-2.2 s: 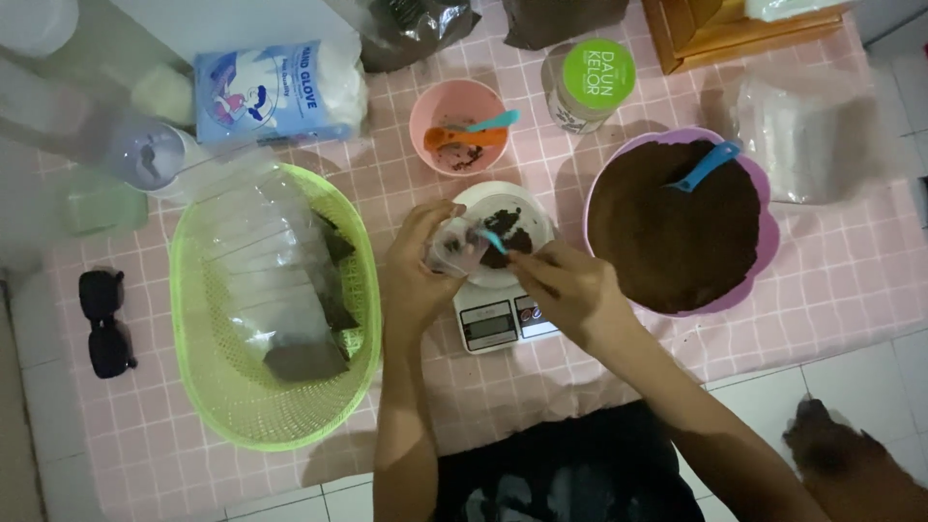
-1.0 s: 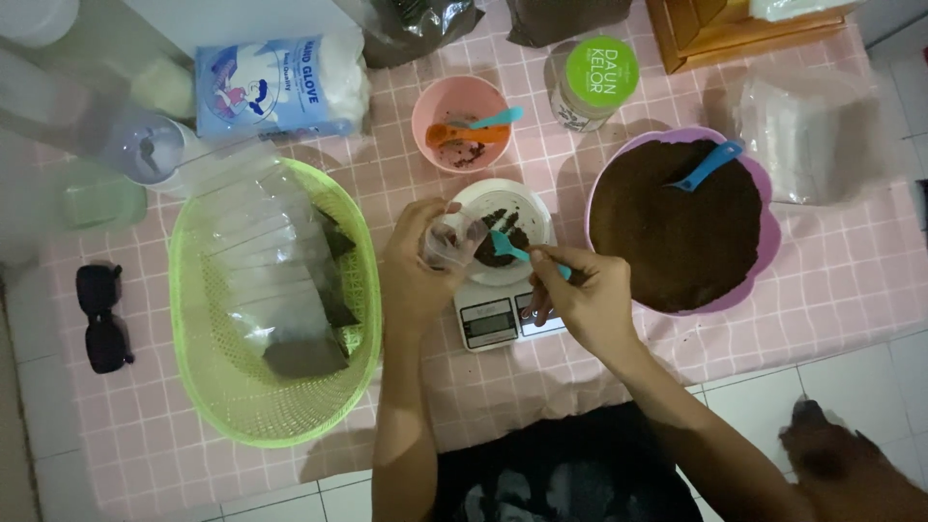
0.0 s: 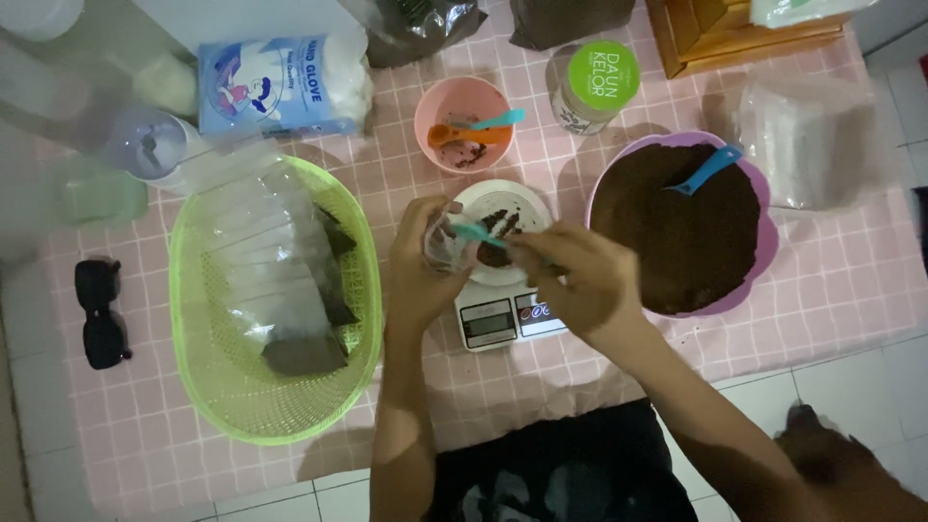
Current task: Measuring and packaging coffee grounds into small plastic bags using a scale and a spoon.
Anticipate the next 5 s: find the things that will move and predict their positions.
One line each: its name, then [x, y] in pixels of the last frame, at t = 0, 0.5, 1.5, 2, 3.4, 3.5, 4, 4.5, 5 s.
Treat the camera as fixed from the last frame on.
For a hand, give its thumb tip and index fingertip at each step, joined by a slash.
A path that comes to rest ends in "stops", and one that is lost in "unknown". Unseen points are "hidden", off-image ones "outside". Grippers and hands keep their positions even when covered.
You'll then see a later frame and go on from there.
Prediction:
small teal plastic spoon: [493, 241] [516, 249] [514, 228] [509, 251] [520, 254] [520, 254] [558, 243] [470, 260] [527, 248]
right hand: [513, 248]/[513, 241] [520, 251]/[518, 249] [537, 252]/[524, 244] [535, 265]/[526, 261] [528, 259]/[515, 263] [530, 259]/[516, 262] [565, 243]/[550, 246] [498, 263]/[487, 256] [536, 253]/[534, 250]

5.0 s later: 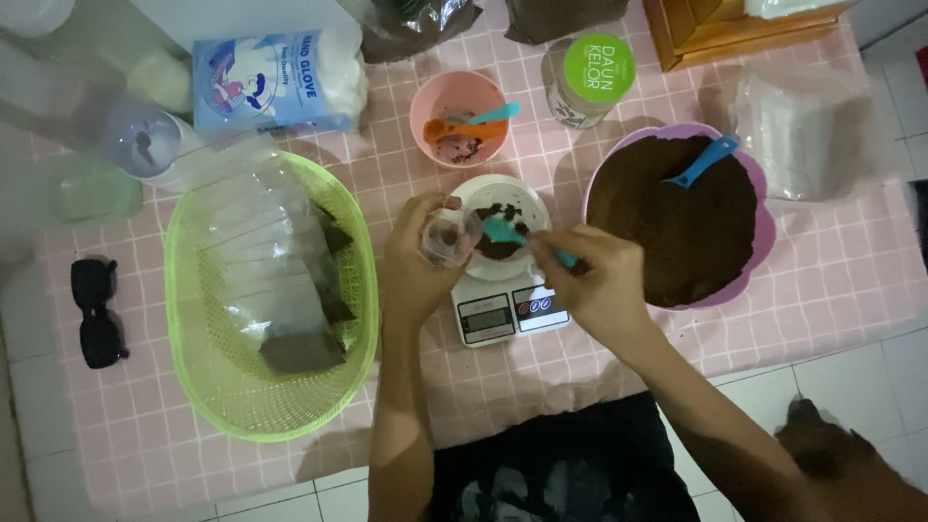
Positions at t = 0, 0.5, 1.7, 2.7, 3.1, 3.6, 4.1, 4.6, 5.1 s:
small teal plastic spoon: [523, 241] [513, 247] [519, 229] [507, 240] [510, 242] [532, 235] [504, 263] [517, 246] [532, 240]
right hand: [533, 246]/[530, 243] [523, 249]/[516, 241] [539, 258]/[532, 254] [530, 249]/[536, 258] [541, 254]/[527, 258] [552, 259]/[538, 256] [509, 270]/[509, 269] [526, 252]/[519, 244] [543, 243]/[536, 246]

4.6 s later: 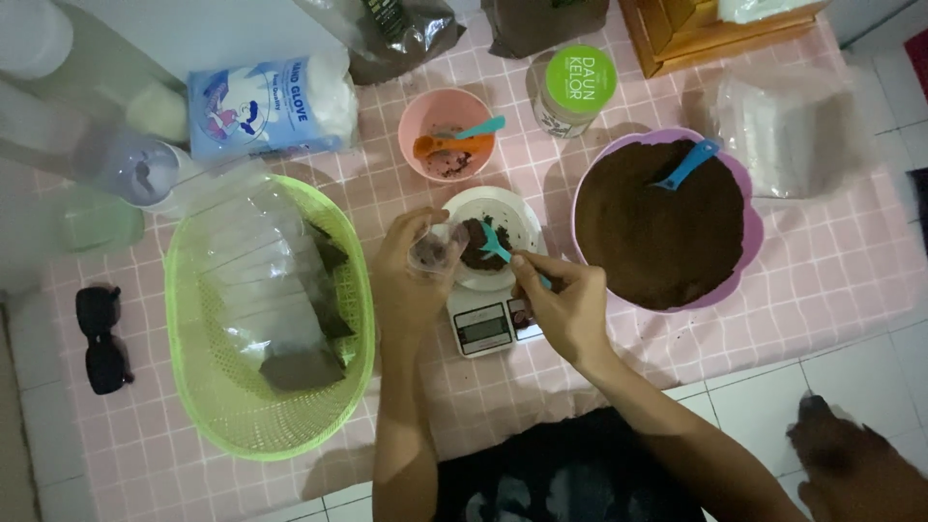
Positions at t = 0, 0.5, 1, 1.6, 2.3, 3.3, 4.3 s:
small teal plastic spoon: [508, 257] [520, 251] [452, 254] [507, 229] [494, 249] [505, 231] [495, 258]
right hand: [517, 262]/[510, 254] [530, 253]/[524, 256] [479, 255]/[471, 256] [528, 244]/[525, 241] [516, 261]/[508, 255] [539, 250]/[515, 243] [520, 270]/[518, 251]

